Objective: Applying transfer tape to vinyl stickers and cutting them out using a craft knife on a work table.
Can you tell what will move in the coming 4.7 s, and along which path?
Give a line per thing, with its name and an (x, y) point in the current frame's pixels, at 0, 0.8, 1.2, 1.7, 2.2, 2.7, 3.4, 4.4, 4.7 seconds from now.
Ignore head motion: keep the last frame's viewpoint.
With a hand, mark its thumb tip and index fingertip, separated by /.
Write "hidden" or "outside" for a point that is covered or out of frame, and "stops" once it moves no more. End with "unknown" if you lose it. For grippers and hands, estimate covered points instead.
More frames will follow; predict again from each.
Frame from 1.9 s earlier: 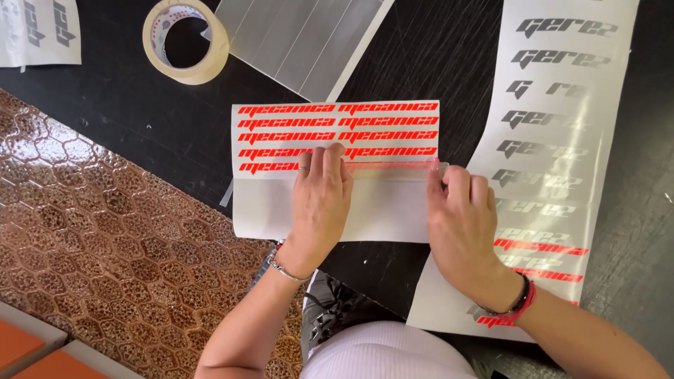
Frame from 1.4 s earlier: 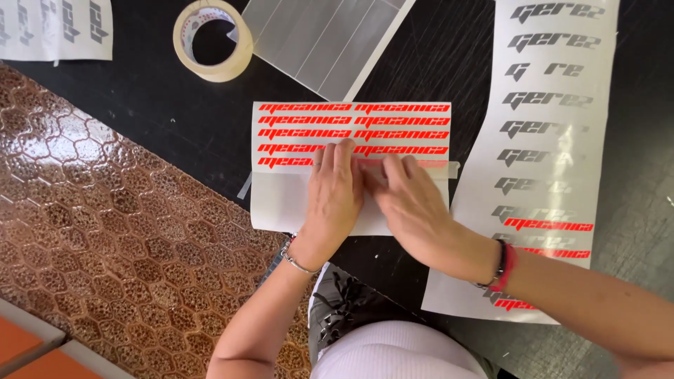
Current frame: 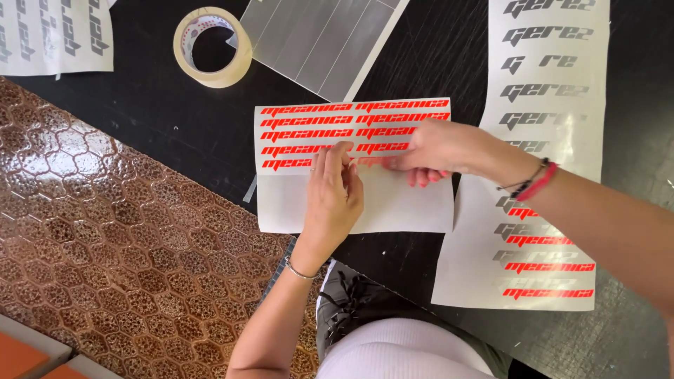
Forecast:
strip of transfer tape with red lettering: (383, 165) (399, 165) (399, 165) (368, 167) (391, 165) (398, 164) (405, 164) (406, 166) (422, 171)
left hand: (349, 171)/(352, 147) (346, 171)/(351, 152) (347, 173)/(351, 159) (347, 166)/(348, 165) (350, 168)/(349, 168) (356, 167)/(353, 168) (361, 172)/(361, 171) (364, 176)/(365, 165) (395, 188)/(405, 183)
right hand: (382, 168)/(406, 184) (438, 165)/(461, 180) (450, 163)/(471, 176) (364, 162)/(385, 180) (403, 163)/(421, 178) (406, 164)/(423, 180) (435, 164)/(453, 181) (436, 165)/(452, 182) (440, 166)/(459, 182)

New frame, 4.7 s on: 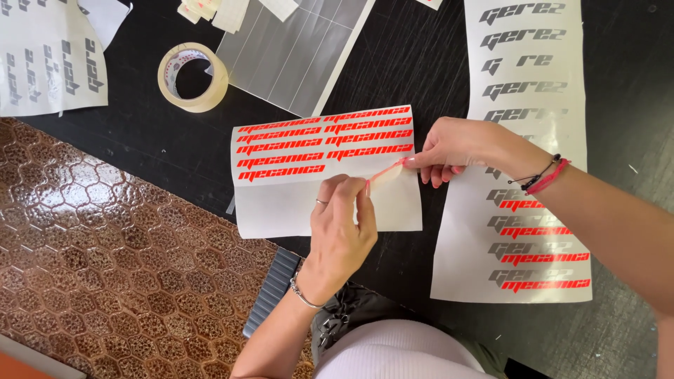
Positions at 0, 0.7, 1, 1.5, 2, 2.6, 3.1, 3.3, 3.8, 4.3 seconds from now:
strip of transfer tape with red lettering: (385, 173) (415, 187) (494, 239) (560, 194) (533, 222) (538, 216) stops
long sheet of grey "gerez" stickers: (524, 120) (524, 120) (524, 120) (524, 120) (537, 175) (528, 177) stops
left hand: (358, 189)/(364, 183) (375, 216)/(386, 222) (435, 253)/(438, 252) (483, 184)/(506, 186) (474, 194)/(500, 197) (468, 200)/(494, 200) stops
right hand: (406, 167)/(426, 181) (441, 175)/(454, 158) (528, 234)/(534, 236) (616, 194)/(613, 203) (577, 237)/(586, 249) (581, 228)/(591, 240) stops

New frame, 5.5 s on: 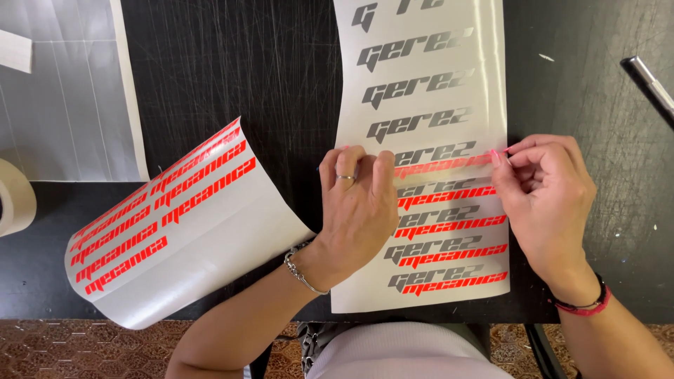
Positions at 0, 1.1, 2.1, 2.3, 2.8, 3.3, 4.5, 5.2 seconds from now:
left hand: (363, 177)/(385, 170) (363, 177)/(386, 173) (366, 181)/(373, 166) (369, 175)/(376, 166) (374, 169)/(376, 166) (349, 177)/(369, 172) (360, 166)/(369, 172) (389, 178)/(373, 179)
right hand: (500, 156)/(513, 166) (501, 156)/(513, 167) (503, 162)/(529, 159) (487, 191)/(484, 172) (438, 204)/(465, 161) (405, 204)/(437, 169) (392, 201)/(383, 167) (479, 181)/(493, 140)

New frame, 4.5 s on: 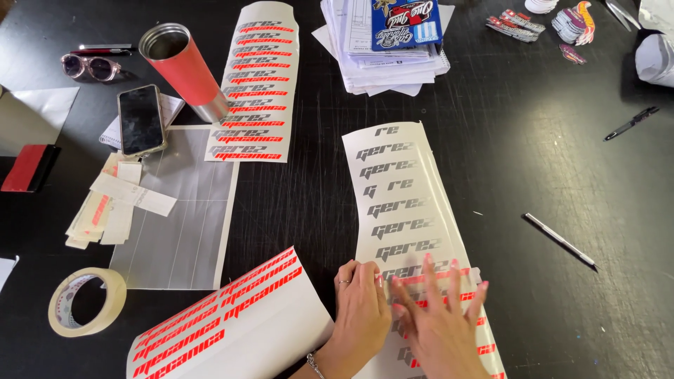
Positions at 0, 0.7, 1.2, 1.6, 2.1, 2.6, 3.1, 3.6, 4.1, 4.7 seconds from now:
left hand: (373, 281)/(380, 286) (395, 290)/(383, 290) (396, 301)/(393, 296) (398, 302)/(397, 295) (389, 303)/(398, 297) (393, 299)/(395, 299) (424, 336)/(397, 281) (412, 337)/(395, 278) (411, 337)/(391, 280) (407, 336)/(394, 274)
right hand: (399, 310)/(390, 281) (464, 297)/(465, 265) (461, 302)/(468, 266) (449, 295)/(450, 281) (408, 294)/(408, 307) (406, 289)/(406, 305) (410, 290)/(411, 305) (414, 294)/(413, 308) (411, 293)/(416, 310) (408, 287)/(409, 301)

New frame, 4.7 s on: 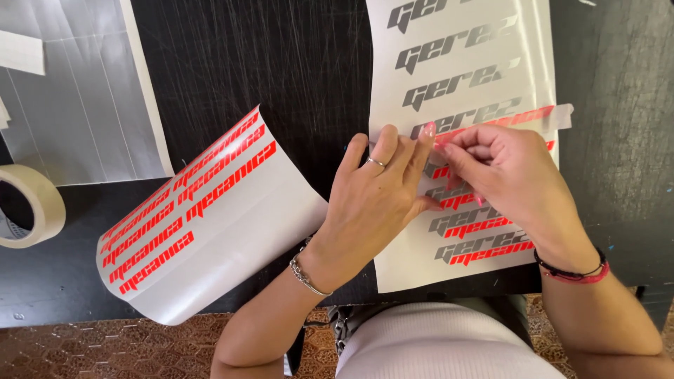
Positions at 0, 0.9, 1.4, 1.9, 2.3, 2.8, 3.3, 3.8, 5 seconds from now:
strip of transfer tape with red lettering: (495, 124) (500, 124) (495, 128) (494, 130) (494, 130) (485, 134) (483, 135) (481, 143) (467, 161)
left hand: (436, 203)/(426, 132) (465, 207)/(436, 132) (428, 175)/(431, 134) (437, 184)/(436, 134) (445, 182)/(437, 137) (449, 187)/(438, 134) (452, 174)/(455, 135) (452, 174)/(451, 135) (461, 200)/(465, 134)
right hand: (445, 147)/(443, 164) (454, 150)/(460, 168) (441, 164)/(455, 186) (444, 169)/(455, 188) (445, 168)/(455, 186) (464, 174)/(467, 186) (473, 174)/(469, 182) (478, 177)/(486, 188) (497, 173)/(503, 186)

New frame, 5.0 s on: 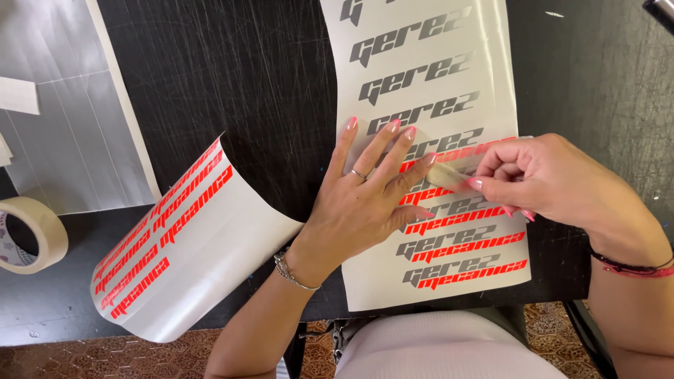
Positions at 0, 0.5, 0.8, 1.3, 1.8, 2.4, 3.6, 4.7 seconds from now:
strip of transfer tape with red lettering: (448, 174) (453, 172) (458, 172) (459, 172) (464, 173) (471, 170) (445, 185) (436, 170)
left hand: (436, 217)/(435, 152) (435, 211)/(428, 159) (433, 211)/(424, 161) (432, 209)/(423, 163) (440, 223)/(446, 160) (442, 216)/(446, 156) (443, 208)/(436, 147) (426, 189)/(410, 205)
right hand: (477, 185)/(484, 198) (493, 186)/(496, 199) (501, 185)/(509, 202) (504, 186)/(511, 200) (503, 186)/(515, 200) (519, 191)/(526, 203) (460, 190)/(470, 187) (457, 177)/(443, 164)

